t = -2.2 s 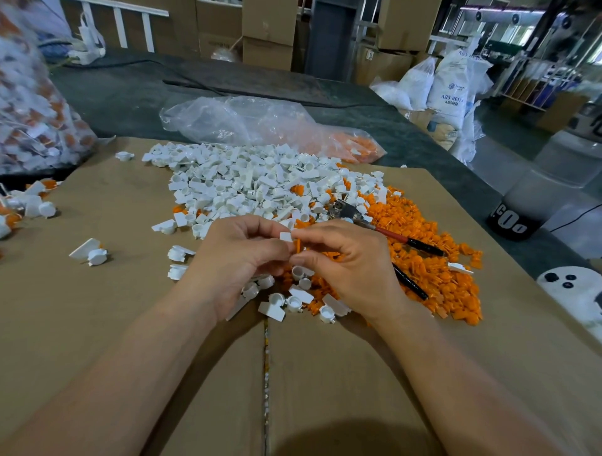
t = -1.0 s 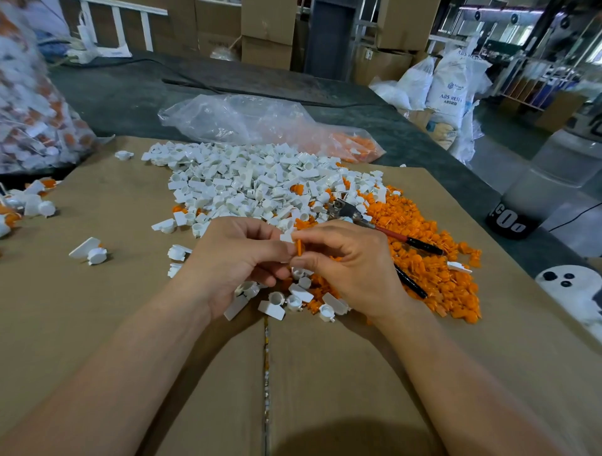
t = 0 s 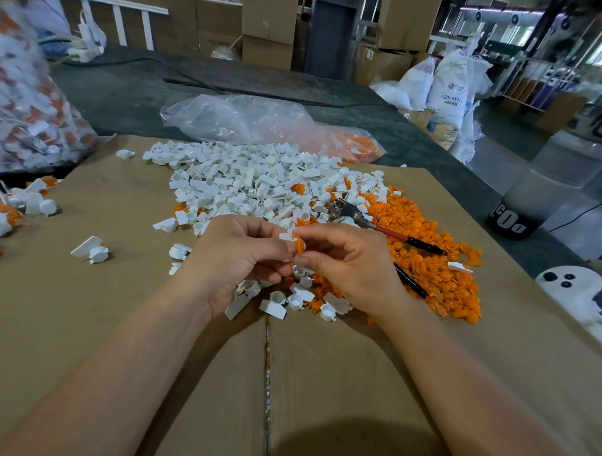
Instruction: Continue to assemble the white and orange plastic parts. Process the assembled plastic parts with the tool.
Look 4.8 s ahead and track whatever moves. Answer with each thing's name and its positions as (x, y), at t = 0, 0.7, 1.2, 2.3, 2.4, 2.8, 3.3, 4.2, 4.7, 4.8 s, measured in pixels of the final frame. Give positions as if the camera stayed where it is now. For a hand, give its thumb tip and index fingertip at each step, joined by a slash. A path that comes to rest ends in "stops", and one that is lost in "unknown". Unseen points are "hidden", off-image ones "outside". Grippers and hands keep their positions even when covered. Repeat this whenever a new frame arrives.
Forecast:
red and black handled pliers: (365, 222) (365, 222) (363, 231) (327, 221) (323, 225) (319, 231) (317, 232) (307, 235) (345, 215) (352, 220)
white plastic part with orange insert: (294, 243) (294, 239) (291, 235) (263, 199) (264, 200) (264, 201) (263, 200) (256, 207) (184, 178) (154, 179)
left hand: (298, 252)/(292, 248) (297, 249)/(290, 245) (293, 243)/(287, 239) (270, 202)/(263, 206) (269, 203)/(261, 205) (269, 205)/(264, 206) (268, 203)/(263, 205) (259, 212)/(257, 211) (187, 176)/(194, 183) (155, 178)/(171, 188)
right hand: (294, 253)/(291, 218) (294, 249)/(296, 215) (355, 255)/(384, 220) (338, 247)/(329, 204) (335, 250)/(325, 206) (334, 258)/(319, 228) (330, 257)/(315, 225) (325, 254)/(321, 249) (337, 237)/(362, 196) (341, 245)/(370, 204)

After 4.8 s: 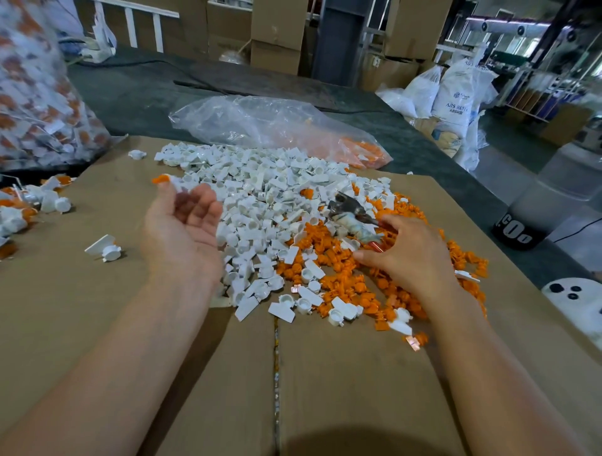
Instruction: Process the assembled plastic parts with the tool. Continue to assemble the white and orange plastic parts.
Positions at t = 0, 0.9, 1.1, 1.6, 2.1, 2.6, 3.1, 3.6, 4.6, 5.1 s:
red and black handled pliers: (362, 226) (363, 234) (363, 234) (407, 247) stops
white plastic part with orange insert: (168, 181) (156, 218) stops
white plastic part: hidden hidden hidden hidden hidden (278, 222) (290, 231) (295, 219) (312, 234) (303, 232)
left hand: (170, 180)/(186, 190) (282, 236)/(287, 215) (288, 244)/(293, 225) (287, 239)/(288, 223) (281, 242)/(293, 233) (273, 206)/(287, 216) (289, 234)/(281, 229) (301, 231)/(311, 218) (320, 245)/(323, 228) (308, 234)/(309, 235)
right hand: (349, 250)/(378, 210) (346, 252)/(375, 220) (346, 243)/(375, 220) (323, 230)/(328, 215) (323, 234)/(320, 229) (301, 249)/(298, 238) (329, 218)/(324, 205) (314, 227)/(310, 220) (311, 237)/(317, 233) (310, 244)/(307, 220)

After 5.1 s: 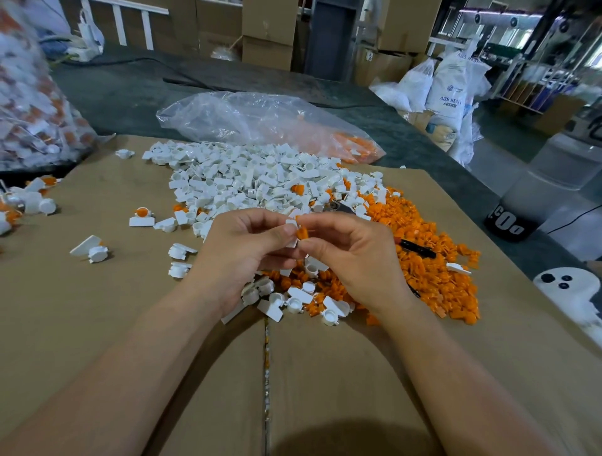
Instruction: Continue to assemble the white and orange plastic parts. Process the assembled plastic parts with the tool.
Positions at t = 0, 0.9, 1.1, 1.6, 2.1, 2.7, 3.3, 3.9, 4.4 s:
red and black handled pliers: (406, 245) (406, 245) (406, 245) (406, 245) (406, 245) (406, 245) (406, 245) (406, 245) (358, 235)
left hand: (297, 229)/(297, 231) (293, 243)/(296, 237) (299, 245)/(294, 242) (299, 242)/(292, 243) (298, 239)/(290, 237) (299, 243)/(292, 241) (300, 245)/(297, 244) (297, 237)/(294, 237) (298, 238)/(295, 237)
right hand: (299, 240)/(294, 215) (291, 251)/(288, 225) (292, 252)/(289, 228) (288, 259)/(293, 213) (294, 255)/(291, 224) (293, 250)/(290, 221) (296, 247)/(293, 211) (337, 223)/(340, 199) (349, 263)/(377, 234)

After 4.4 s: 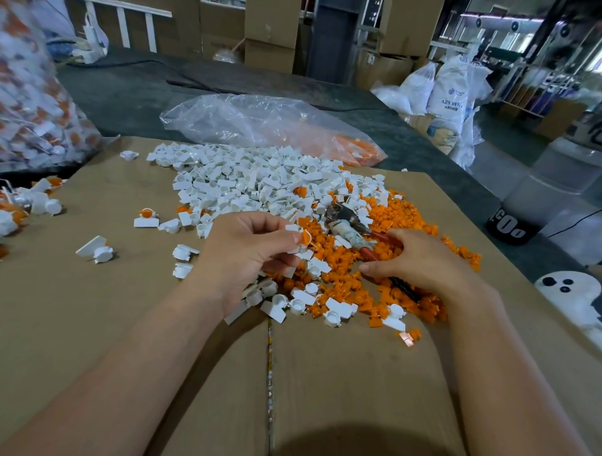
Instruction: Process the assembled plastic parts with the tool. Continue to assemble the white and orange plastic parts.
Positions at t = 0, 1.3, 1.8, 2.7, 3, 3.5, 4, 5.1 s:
red and black handled pliers: (360, 237) (315, 222) (312, 229) (349, 220) (358, 230) (359, 232) (412, 248) (412, 248)
white plastic part: (293, 229) (253, 195) (255, 201) (202, 188) (121, 198) (117, 207) stops
orange plastic insert: (305, 238) (266, 195) (268, 201) (188, 182) (109, 200) (127, 204) stops
white plastic part: hidden hidden hidden hidden hidden (252, 232) (255, 222) (289, 227)
left hand: (301, 240)/(299, 239) (266, 198)/(263, 200) (265, 202)/(264, 205) (200, 187)/(205, 196) (145, 194)/(151, 194) (249, 232)/(258, 225) (254, 219)/(259, 209) (289, 231)/(282, 228)
right hand: (351, 266)/(379, 236) (314, 240)/(322, 221) (307, 249)/(322, 254) (341, 234)/(358, 224) (348, 245)/(374, 223) (345, 248)/(375, 222) (348, 221)/(360, 205) (341, 238)/(330, 213)

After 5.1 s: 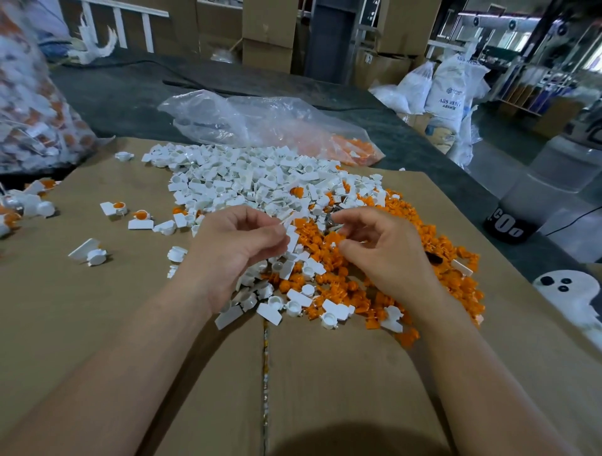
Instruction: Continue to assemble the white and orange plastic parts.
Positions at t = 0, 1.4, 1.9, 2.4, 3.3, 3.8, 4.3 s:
white plastic part: (285, 228) (291, 232) (298, 236) (295, 236) (297, 241) (296, 242) (299, 246)
orange plastic insert: (337, 239) (310, 235) (309, 243) (306, 241) (310, 247) (309, 251) (311, 254)
left hand: (285, 232)/(278, 229) (291, 241)/(294, 233) (298, 247)/(305, 235) (294, 245)/(303, 238) (298, 255)/(303, 246) (297, 256)/(303, 248) (300, 260)/(307, 254)
right hand: (338, 238)/(326, 214) (303, 240)/(306, 225) (306, 243)/(305, 235) (301, 244)/(299, 224) (302, 259)/(305, 238) (298, 259)/(299, 240) (298, 267)/(302, 246)

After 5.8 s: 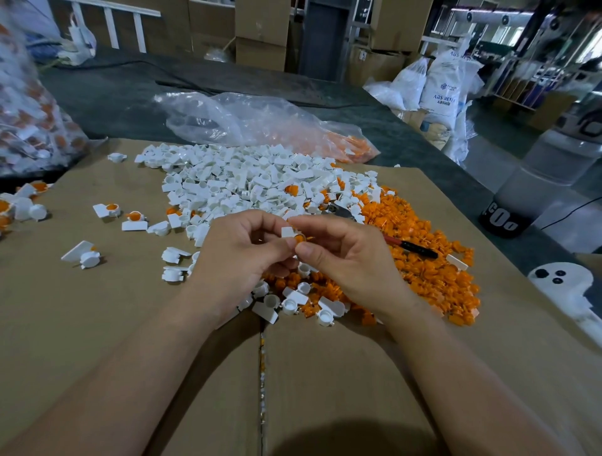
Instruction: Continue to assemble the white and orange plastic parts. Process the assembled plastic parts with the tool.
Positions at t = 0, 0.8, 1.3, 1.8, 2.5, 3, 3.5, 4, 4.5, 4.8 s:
red and black handled pliers: (393, 241) (393, 241) (393, 241) (393, 241) (393, 241) (393, 241) (393, 241) (393, 241) (355, 237) (356, 234)
white plastic part: (288, 232) (289, 233) (285, 228) (285, 233) (287, 232) (284, 230) (284, 232) (284, 231) (276, 223) (275, 223)
orange plastic insert: (301, 239) (301, 238) (297, 237) (299, 241) (300, 242) (296, 238) (297, 241) (296, 239) (289, 227) (289, 226)
left hand: (297, 241)/(296, 239) (301, 242)/(294, 240) (294, 239)/(289, 237) (295, 245)/(293, 243) (296, 244)/(293, 240) (292, 241)/(287, 237) (296, 243)/(291, 241) (292, 242)/(290, 242) (286, 234)/(281, 231) (285, 234)/(280, 231)
right hand: (294, 245)/(288, 213) (292, 248)/(299, 226) (290, 254)/(290, 218) (293, 254)/(290, 227) (289, 255)/(291, 217) (292, 257)/(288, 223) (295, 253)/(288, 227) (297, 249)/(291, 221) (346, 265)/(377, 222) (350, 257)/(369, 227)

